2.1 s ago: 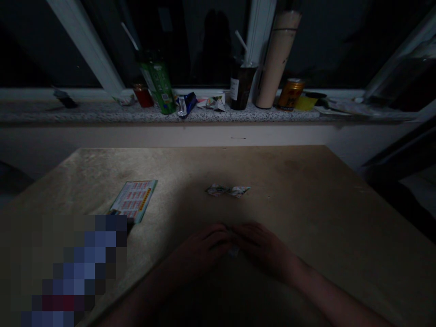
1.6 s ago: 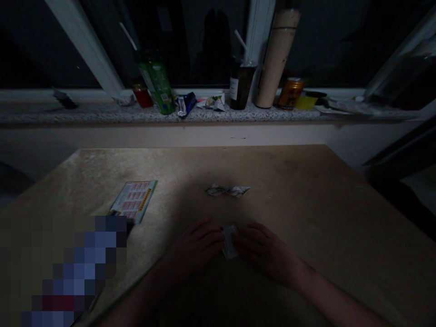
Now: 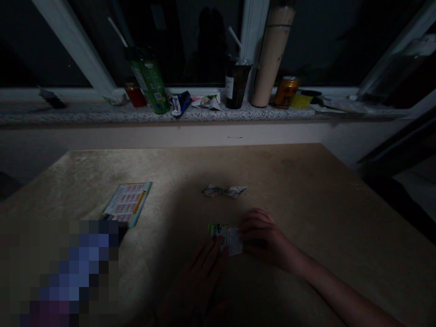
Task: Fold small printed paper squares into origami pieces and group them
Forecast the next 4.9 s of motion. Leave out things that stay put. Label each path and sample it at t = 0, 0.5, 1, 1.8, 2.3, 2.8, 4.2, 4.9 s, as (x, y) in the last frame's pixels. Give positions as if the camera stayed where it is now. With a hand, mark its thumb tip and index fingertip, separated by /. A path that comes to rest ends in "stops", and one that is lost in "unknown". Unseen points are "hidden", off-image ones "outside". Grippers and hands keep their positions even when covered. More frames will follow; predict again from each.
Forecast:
left hand: (224, 296)/(231, 251) (227, 300)/(232, 250) (229, 302)/(232, 249) (230, 304)/(232, 251) (230, 304)/(231, 249) (228, 309)/(233, 251) (227, 310)/(233, 254) (229, 313)/(234, 256)
right hand: (244, 249)/(240, 244) (233, 235)/(240, 236) (232, 231)/(238, 233) (235, 230)/(233, 230) (236, 231)/(233, 231) (236, 232)/(233, 231) (239, 265)/(232, 247) (244, 254)/(237, 241)

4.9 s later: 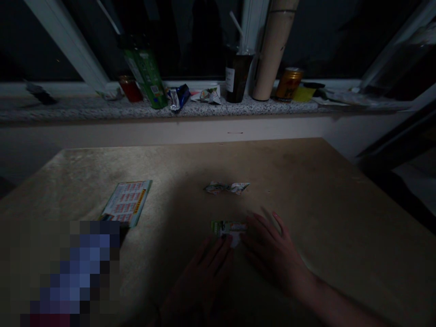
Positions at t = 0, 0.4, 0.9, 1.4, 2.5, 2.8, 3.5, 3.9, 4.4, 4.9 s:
left hand: (235, 310)/(238, 253) (236, 307)/(236, 252) (236, 310)/(238, 253) (235, 307)/(238, 251) (234, 309)/(237, 252) (232, 310)/(237, 254) (231, 303)/(238, 250) (230, 289)/(233, 243) (225, 271)/(226, 232) (226, 269)/(229, 232)
right hand: (249, 250)/(241, 238) (249, 250)/(243, 235) (248, 250)/(244, 230) (246, 251)/(237, 241) (243, 264)/(234, 248) (249, 244)/(241, 234) (254, 239)/(243, 230) (251, 251)/(243, 244) (243, 289)/(229, 275) (250, 247)/(238, 239)

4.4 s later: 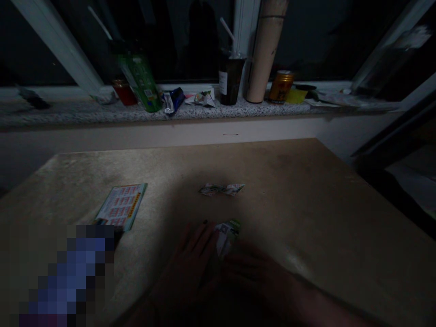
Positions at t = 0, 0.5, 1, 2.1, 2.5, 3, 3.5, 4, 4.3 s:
left hand: (220, 274)/(220, 234) (221, 271)/(224, 234) (223, 258)/(226, 229) (224, 254)/(232, 234) (221, 254)/(233, 242) (225, 257)/(232, 240) (226, 253)/(222, 246) (222, 246)/(223, 245) (222, 245)/(223, 244)
right hand: (237, 291)/(223, 278) (244, 249)/(232, 241) (243, 254)/(236, 250) (242, 253)/(231, 241) (242, 252)/(230, 242) (243, 247)/(232, 243) (243, 245)/(233, 243) (243, 246)/(240, 242) (235, 244)/(237, 241)

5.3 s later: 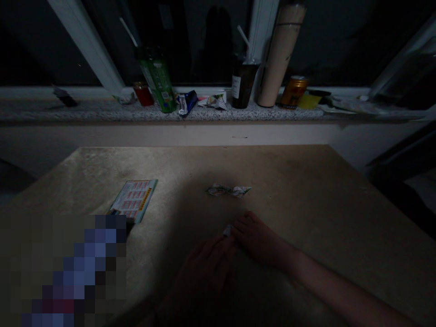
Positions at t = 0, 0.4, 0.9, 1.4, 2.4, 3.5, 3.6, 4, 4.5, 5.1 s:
left hand: (229, 261)/(236, 247) (240, 299)/(235, 253) (241, 295)/(230, 245) (242, 299)/(235, 244) (231, 266)/(239, 241) (228, 268)/(237, 242) (228, 267)/(237, 241) (229, 276)/(228, 242) (230, 281)/(227, 242) (231, 282)/(228, 242)
right hand: (236, 240)/(234, 239) (237, 238)/(235, 240) (237, 239)/(234, 239) (235, 239)/(233, 239) (246, 258)/(234, 249) (246, 272)/(234, 247) (244, 270)/(234, 246) (241, 270)/(234, 247) (240, 269)/(231, 245) (247, 258)/(238, 246)

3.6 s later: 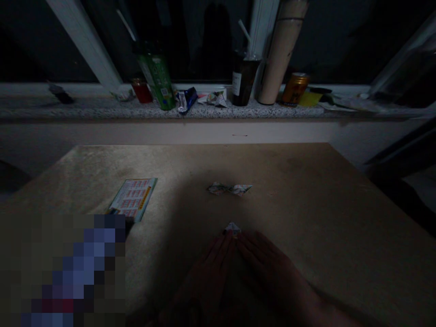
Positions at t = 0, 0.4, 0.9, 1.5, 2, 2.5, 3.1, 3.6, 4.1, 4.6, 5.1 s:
left hand: (229, 265)/(238, 240) (231, 274)/(229, 240) (231, 279)/(228, 240) (233, 280)/(229, 240) (242, 296)/(228, 242) (236, 298)/(223, 242) (235, 295)/(218, 244) (234, 291)/(220, 243) (226, 258)/(225, 225) (235, 239)/(233, 242) (232, 242)/(229, 241)
right hand: (246, 268)/(235, 244) (243, 268)/(235, 245) (241, 267)/(232, 243) (249, 256)/(239, 244) (255, 253)/(245, 243) (255, 251)/(247, 242) (253, 245)/(246, 234) (242, 240)/(233, 226) (242, 236)/(238, 220) (247, 233)/(238, 226) (245, 239)/(241, 254)

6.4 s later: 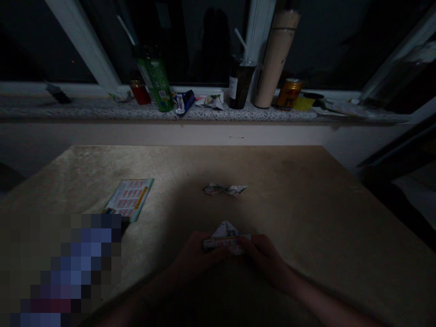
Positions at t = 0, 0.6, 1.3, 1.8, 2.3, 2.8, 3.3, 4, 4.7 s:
left hand: (226, 244)/(222, 251) (227, 241)/(225, 247) (226, 240)/(225, 248) (224, 235)/(224, 245) (226, 238)/(224, 247) (225, 241)/(220, 253) (224, 238)/(221, 251) (223, 233)/(223, 250) (218, 235)/(218, 252)
right hand: (239, 238)/(239, 262) (241, 237)/(240, 250) (238, 239)/(239, 250) (245, 240)/(242, 232) (240, 239)/(238, 237) (241, 235)/(243, 250) (236, 242)/(251, 258) (240, 237)/(242, 257) (236, 241)/(238, 257)

